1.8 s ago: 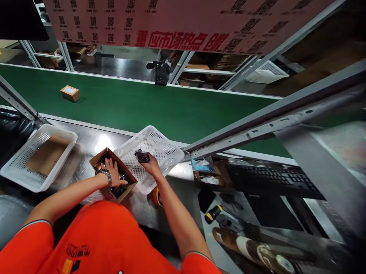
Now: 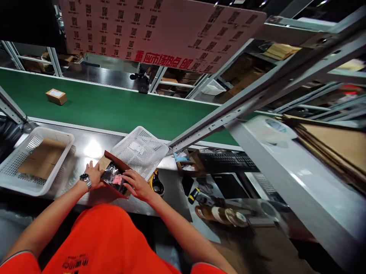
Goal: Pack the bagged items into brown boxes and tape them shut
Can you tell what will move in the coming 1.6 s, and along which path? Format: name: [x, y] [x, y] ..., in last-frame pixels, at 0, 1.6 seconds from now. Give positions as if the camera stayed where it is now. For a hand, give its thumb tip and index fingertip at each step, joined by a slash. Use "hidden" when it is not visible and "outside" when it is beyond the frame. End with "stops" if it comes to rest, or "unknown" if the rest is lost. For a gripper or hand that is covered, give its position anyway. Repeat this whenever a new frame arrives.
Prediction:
left hand: [105, 186]/[104, 172] [105, 163]/[100, 161]
right hand: [124, 184]/[119, 177] [127, 180]/[126, 171]

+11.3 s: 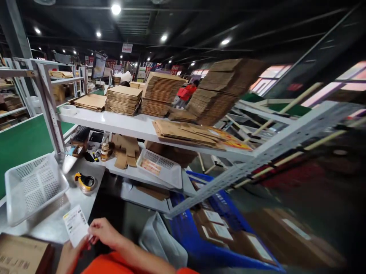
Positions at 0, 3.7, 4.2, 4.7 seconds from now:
small brown cardboard box: [23, 256] [23, 256] outside [14, 272]
white shipping label: [76, 225] [108, 183] [41, 251] [14, 266]
left hand: [88, 232]/[88, 245] [107, 205]/[109, 216] outside [19, 267]/[9, 262]
right hand: [83, 231]/[89, 234] [108, 194]/[110, 194] [49, 251]/[56, 243] [25, 260]/[30, 253]

